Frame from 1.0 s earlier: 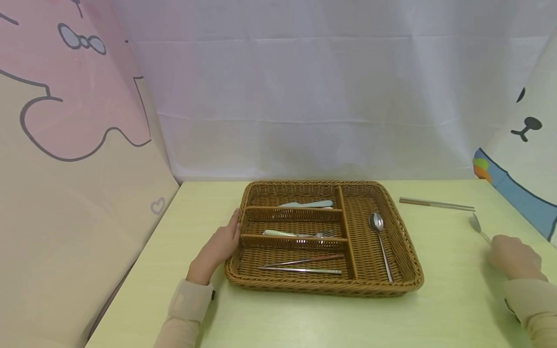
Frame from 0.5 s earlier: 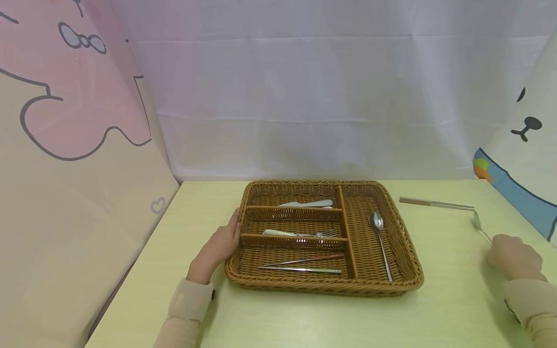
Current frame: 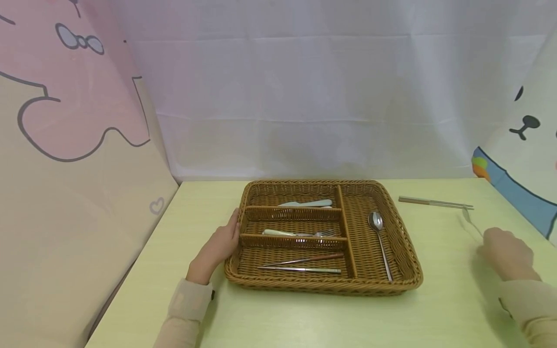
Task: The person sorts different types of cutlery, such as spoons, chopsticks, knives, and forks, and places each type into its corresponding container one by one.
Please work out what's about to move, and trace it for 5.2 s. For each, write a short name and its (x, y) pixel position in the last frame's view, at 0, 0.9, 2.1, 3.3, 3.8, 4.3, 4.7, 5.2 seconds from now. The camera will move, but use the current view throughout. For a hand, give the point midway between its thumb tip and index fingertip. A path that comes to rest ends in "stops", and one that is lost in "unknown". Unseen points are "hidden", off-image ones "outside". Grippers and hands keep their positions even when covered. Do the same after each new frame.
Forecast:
metal spoon: (477, 229) (439, 214) (392, 220) (372, 227) (368, 236) (369, 235) (369, 234) (373, 243)
right hand: (487, 251) (455, 236) (404, 233) (379, 235) (374, 252) (373, 253) (375, 247) (392, 228)

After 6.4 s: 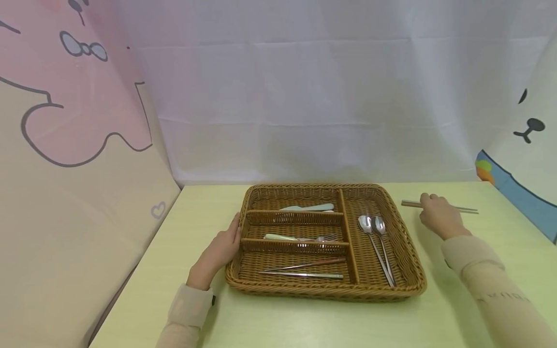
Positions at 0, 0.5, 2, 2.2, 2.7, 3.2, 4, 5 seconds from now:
brown-handled metal chopstick: (439, 208) (439, 208) (441, 213) (441, 214) (444, 216) (445, 212) (426, 207) (356, 225)
right hand: (425, 211) (425, 208) (427, 209) (427, 210) (425, 208) (424, 206) (402, 205) (339, 224)

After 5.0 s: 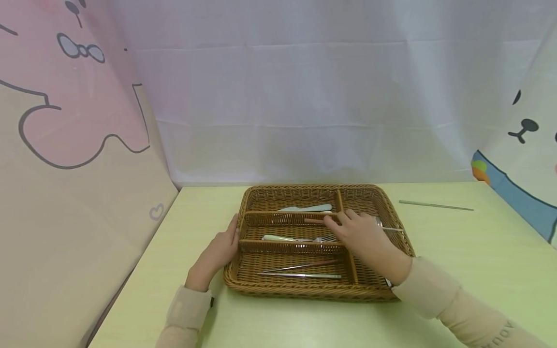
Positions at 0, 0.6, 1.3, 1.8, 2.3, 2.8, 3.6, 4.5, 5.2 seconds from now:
brown-handled metal chopstick: (353, 225) (325, 244) (313, 255) (305, 265) (299, 270) stops
right hand: (337, 225) (308, 245) (304, 262) (305, 272) (306, 274) (316, 263) (357, 216) (411, 200) (423, 207)

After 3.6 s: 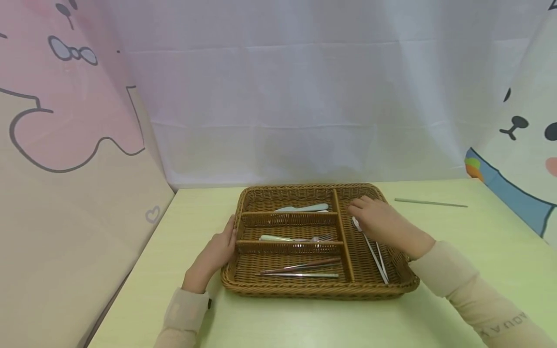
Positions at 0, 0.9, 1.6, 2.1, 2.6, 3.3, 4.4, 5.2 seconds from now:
green-handled metal chopstick: (431, 202) (431, 202) (431, 203) (432, 205) (435, 212) (439, 217) (438, 214) (398, 213)
right hand: (353, 215) (406, 198) (418, 205) (419, 203) (423, 208) (423, 210) (421, 211) (384, 210)

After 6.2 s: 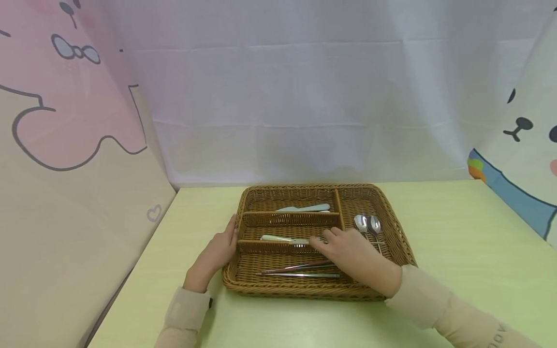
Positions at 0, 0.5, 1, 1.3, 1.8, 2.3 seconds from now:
green-handled metal chopstick: (335, 242) (313, 257) (307, 269) (307, 272) (301, 278) (298, 280)
right hand: (323, 242) (308, 259) (307, 274) (311, 284) (310, 286) (311, 281)

